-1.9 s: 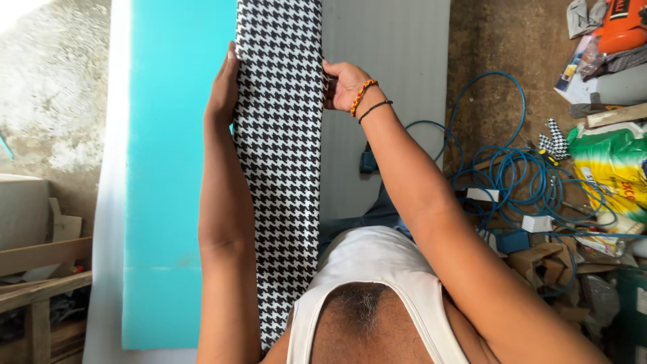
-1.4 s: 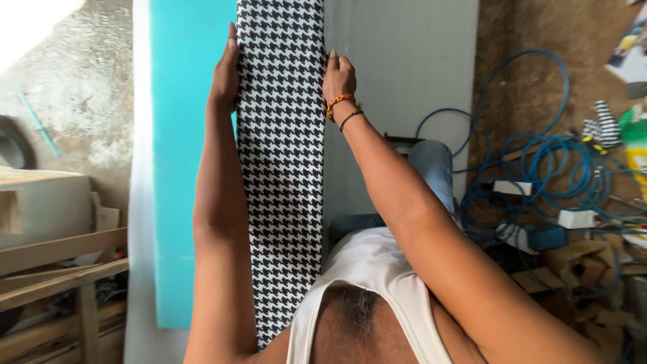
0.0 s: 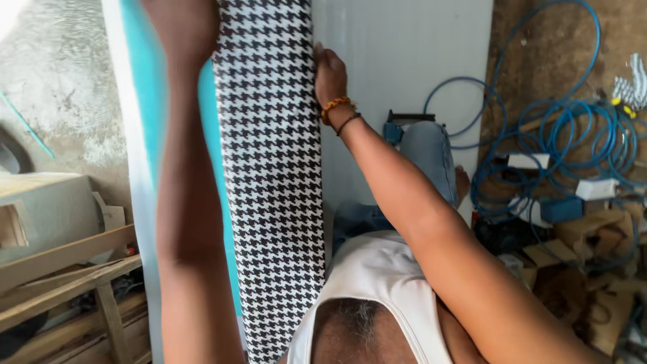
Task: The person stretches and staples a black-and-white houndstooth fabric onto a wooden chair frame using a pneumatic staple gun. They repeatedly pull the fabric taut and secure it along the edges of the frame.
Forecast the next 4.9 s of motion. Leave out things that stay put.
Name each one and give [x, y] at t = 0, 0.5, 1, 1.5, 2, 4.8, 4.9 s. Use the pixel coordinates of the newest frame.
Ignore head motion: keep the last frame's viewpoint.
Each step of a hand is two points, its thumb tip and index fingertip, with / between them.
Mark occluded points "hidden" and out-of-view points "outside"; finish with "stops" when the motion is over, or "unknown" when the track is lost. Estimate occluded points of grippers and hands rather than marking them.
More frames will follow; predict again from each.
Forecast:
blue pneumatic staple gun: [400, 126] [400, 126] [400, 126] [400, 126] [400, 126] [369, 74] [366, 84]
houndstooth fabric on wooden frame: [272, 167] [293, 178] [294, 184] [284, 160] [262, 138] hidden [243, 181]
right hand: [317, 34]/[315, 61] [318, 39]/[312, 54] [312, 38]/[302, 43] [315, 28]/[305, 48] [316, 47]/[299, 42] [366, 110]/[363, 102] [371, 118]/[370, 105]

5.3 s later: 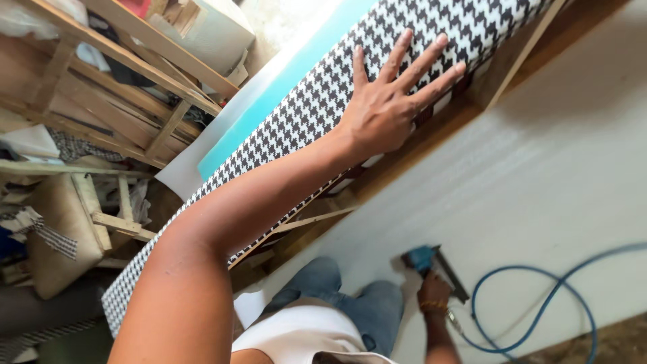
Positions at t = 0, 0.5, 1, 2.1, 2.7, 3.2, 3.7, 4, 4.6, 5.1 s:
blue pneumatic staple gun: [429, 265] [441, 294] stops
houndstooth fabric on wooden frame: [298, 126] [305, 131] [322, 140] [333, 175] [318, 187] [313, 182] [289, 204] [293, 175] [263, 212] [265, 208]
left hand: [393, 105]/[463, 64] [443, 114]/[466, 45] [448, 71]/[447, 13] unknown
right hand: [427, 279]/[432, 270] [413, 159]/[412, 156] [424, 133]/[417, 131] [448, 128]/[424, 139] [442, 134]/[430, 125] [441, 132]/[429, 127] [419, 141]/[406, 134] [421, 131]/[413, 132] [407, 137]/[396, 129] [392, 131]/[384, 130]

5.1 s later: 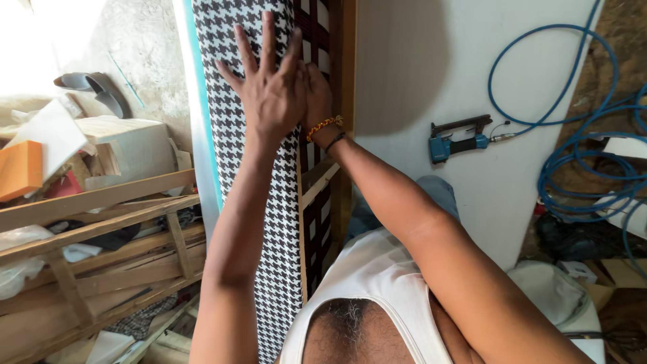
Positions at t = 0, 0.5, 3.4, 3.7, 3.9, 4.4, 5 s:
blue pneumatic staple gun: [458, 141] [458, 141] [348, 85] [390, 84] [453, 121] [455, 147] [448, 151]
houndstooth fabric on wooden frame: [279, 207] [270, 197] hidden [282, 222] [282, 206] [285, 222] [300, 175]
left hand: [284, 66]/[291, 26] [284, 81]/[294, 47] unknown
right hand: [299, 67]/[296, 74] [428, 148]/[432, 145] [356, 119]/[352, 107] [397, 113]/[397, 97] [463, 144]/[459, 125] [437, 162]/[438, 154] [314, 93]/[322, 67]

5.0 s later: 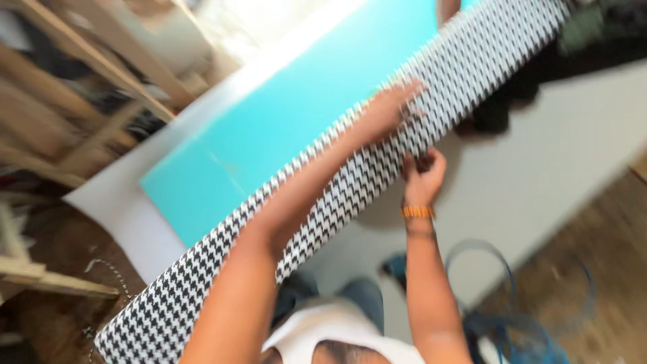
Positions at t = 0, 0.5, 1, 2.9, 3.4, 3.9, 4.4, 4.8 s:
houndstooth fabric on wooden frame: [339, 192] [341, 191] [337, 198] [328, 205] [322, 213] [309, 203] [296, 227] [321, 228]
left hand: [420, 110]/[421, 79] [359, 102]/[368, 94] [358, 108]/[365, 96] unknown
right hand: [408, 156]/[424, 149] [415, 145]/[420, 147] [421, 147]/[410, 143] [431, 157]/[421, 155] [422, 160]/[406, 159] [415, 159]/[399, 159] [396, 162]/[383, 157] [385, 219]/[387, 226]

